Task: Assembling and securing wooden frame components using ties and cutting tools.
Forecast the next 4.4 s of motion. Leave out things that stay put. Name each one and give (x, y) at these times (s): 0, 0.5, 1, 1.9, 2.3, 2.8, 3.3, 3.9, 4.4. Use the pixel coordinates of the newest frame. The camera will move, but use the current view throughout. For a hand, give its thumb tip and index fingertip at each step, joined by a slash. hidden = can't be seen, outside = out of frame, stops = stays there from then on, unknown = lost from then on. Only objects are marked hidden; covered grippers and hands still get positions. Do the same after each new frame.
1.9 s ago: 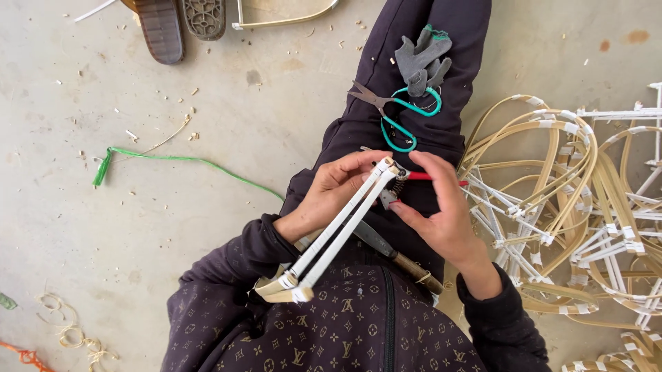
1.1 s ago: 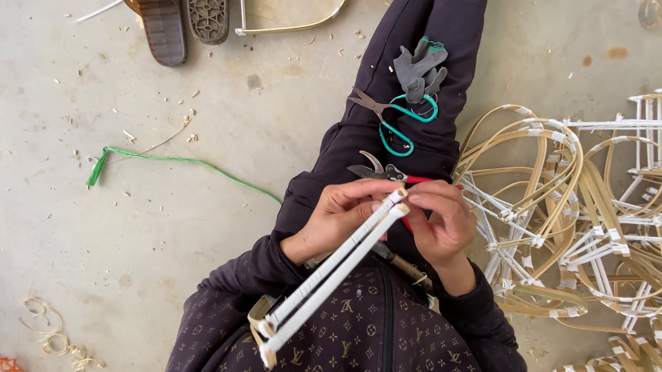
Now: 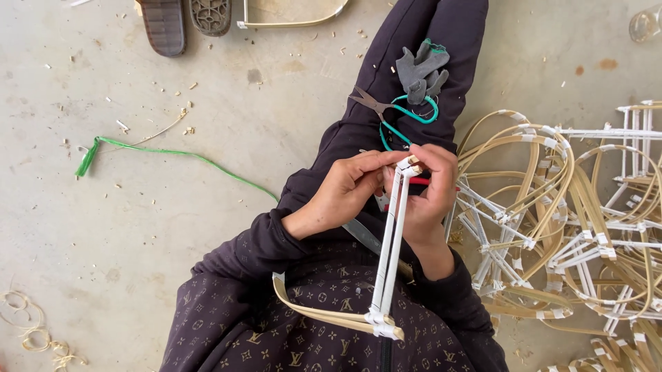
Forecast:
U-shaped bamboo frame with white crossbars: (381, 263) (377, 260) (348, 255) (337, 267) (339, 255) (349, 169) (357, 225) (365, 262) (370, 268)
red-handled pruning shears: (391, 188) (391, 188) (395, 190) (401, 206) (396, 194) (443, 150) (414, 155) (480, 195) (504, 197)
left hand: (383, 176)/(408, 153) (387, 184)/(405, 161) (369, 180)/(386, 163) (365, 205)/(384, 188) (365, 190)/(383, 177) (300, 163)/(283, 97) (359, 258)/(392, 261) (373, 180)/(390, 162) (378, 183)/(394, 179)
right hand: (385, 165)/(416, 147) (390, 169)/(417, 154) (385, 208)/(404, 159) (397, 220)/(404, 177) (400, 195)/(403, 178) (405, 179)/(405, 143) (381, 170)/(387, 148) (453, 188)/(490, 164) (463, 194)/(484, 166)

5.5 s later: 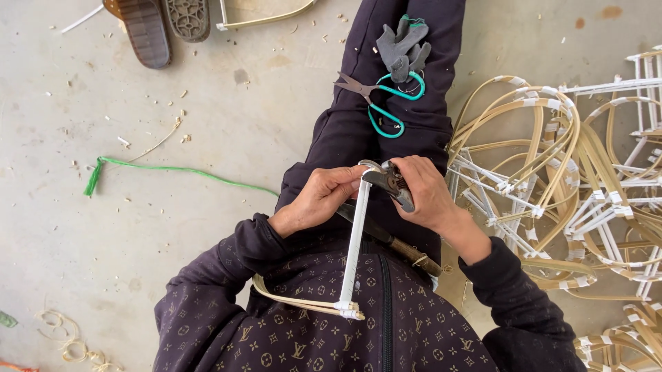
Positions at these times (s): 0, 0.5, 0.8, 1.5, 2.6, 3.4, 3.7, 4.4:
U-shaped bamboo frame with white crossbars: (346, 253) (302, 140) (347, 132) (478, 67) (414, 155) (490, 163) (472, 141) (572, 130)
red-handled pruning shears: (393, 182) (376, 178) (368, 171) stops
left hand: (360, 182)/(375, 165) (238, 88)/(240, 60) (274, 118)/(278, 68) (337, 119)/(342, 89) (369, 126)/(373, 121) (402, 236)/(422, 185) (386, 196)/(395, 152) (323, 29)/outside
right hand: (393, 188)/(389, 161) (365, 193)/(378, 131) (389, 133)/(387, 109) (497, 114)/(510, 84) (397, 264)/(400, 248) (463, 160)/(479, 136) (468, 156)/(470, 140) (550, 178)/(583, 156)

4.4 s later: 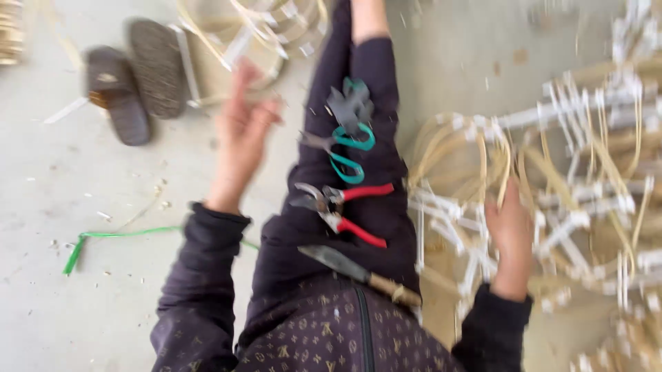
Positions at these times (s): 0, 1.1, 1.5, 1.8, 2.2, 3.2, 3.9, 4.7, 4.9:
U-shaped bamboo frame with white crossbars: hidden (344, 144) (356, 171) (341, 184) (321, 217) (346, 180) (335, 201) (276, 208) (272, 167)
left hand: (271, 106)/(244, 62) (277, 153)/(276, 131) (317, 206)/(320, 177) (316, 202)/(316, 191) (303, 176)/(308, 157) (281, 136)/(298, 110) (306, 148)/(313, 122) (278, 159)/(290, 149) (210, 132)/(209, 105)
right hand: (489, 202)/(509, 180) (376, 222)/(364, 185) (368, 220)/(357, 218) (340, 250)/(334, 245) (328, 288)/(321, 284) (374, 255)/(363, 238) (309, 181)/(312, 168) (434, 138)/(425, 156) (451, 141)/(416, 143)

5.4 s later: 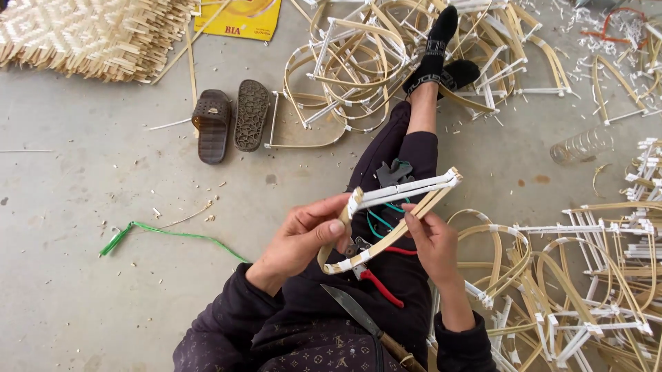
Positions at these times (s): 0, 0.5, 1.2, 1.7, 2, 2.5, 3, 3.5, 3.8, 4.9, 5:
U-shaped bamboo frame with white crossbars: (383, 217) (385, 248) (341, 321) (340, 337) (341, 331) (341, 338) (338, 335) (373, 239) (406, 250) (320, 284) (318, 290)
red-handled pruning shears: (368, 262) (368, 262) (377, 260) (464, 265) (427, 256) (390, 276) (386, 270) (369, 249) stops
left hand: (340, 226)/(359, 197) (344, 234)/(366, 229) (362, 254)/(376, 241) (364, 267)/(378, 260) (359, 266)/(372, 256) (360, 271)/(375, 264) (357, 269)/(371, 262) (335, 238)/(336, 197) (368, 293)/(389, 251) (341, 229)/(354, 217) (335, 230)/(347, 218)
right hand: (409, 218)/(404, 207) (397, 232)/(392, 225) (377, 281)/(378, 240) (444, 276)/(460, 256) (416, 275)/(427, 246) (397, 302)/(393, 258) (386, 281)/(386, 263) (398, 253)/(390, 231) (403, 238)/(394, 226) (386, 228)/(391, 203) (385, 227)/(392, 206)

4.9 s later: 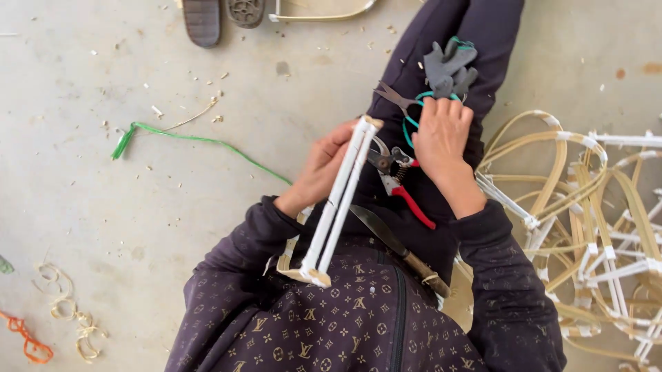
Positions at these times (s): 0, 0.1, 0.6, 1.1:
U-shaped bamboo frame with white crossbars: (333, 207) (331, 212) (351, 220) (359, 212)
teal-handled scissors: (409, 106) (406, 111) (394, 191) (411, 212)
left hand: (358, 141)/(377, 126) (352, 142)/(367, 125) (360, 140)/(372, 118) (367, 133)/(380, 106)
right hand: (414, 134)/(426, 102) (414, 132)/(425, 106) (385, 218)/(400, 173) (401, 245)/(416, 179)

